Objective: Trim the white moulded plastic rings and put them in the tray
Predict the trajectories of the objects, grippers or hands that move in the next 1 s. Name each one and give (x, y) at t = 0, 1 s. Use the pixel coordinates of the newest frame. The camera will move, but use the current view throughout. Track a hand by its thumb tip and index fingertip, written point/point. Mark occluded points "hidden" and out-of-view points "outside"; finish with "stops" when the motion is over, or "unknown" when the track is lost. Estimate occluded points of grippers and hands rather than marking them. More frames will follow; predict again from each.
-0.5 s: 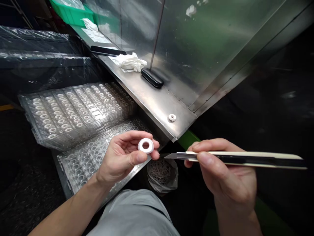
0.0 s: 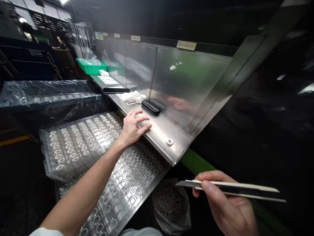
cream utility knife: (231, 189) (212, 176)
white plastic ring: (150, 155) (156, 127)
white plastic ring: (170, 142) (187, 167)
left hand: (151, 124)/(149, 120) (185, 175)/(191, 160)
right hand: (205, 182)/(198, 179) (195, 171)/(187, 171)

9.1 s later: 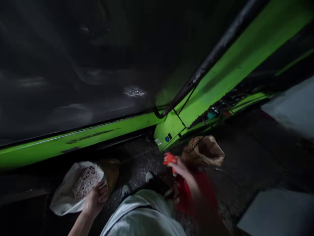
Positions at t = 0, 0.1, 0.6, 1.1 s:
red-handled cutters: (170, 159) (184, 141) (163, 109) (163, 109)
left hand: (105, 180)/(101, 187) (109, 177)/(105, 185) (105, 196)/(103, 198) (76, 230)/(79, 233)
right hand: (166, 161)/(168, 159) (178, 143)/(176, 140) (165, 108)/(167, 106) (159, 148)/(160, 145)

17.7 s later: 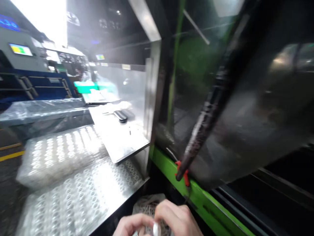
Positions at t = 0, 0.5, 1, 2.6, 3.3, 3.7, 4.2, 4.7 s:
white plastic ring: hidden hidden (73, 189) (96, 177) (96, 174) (90, 168) (91, 153) (92, 153)
white plastic ring: hidden hidden (107, 196) (101, 172) (104, 168) (107, 158) (126, 147) (100, 142)

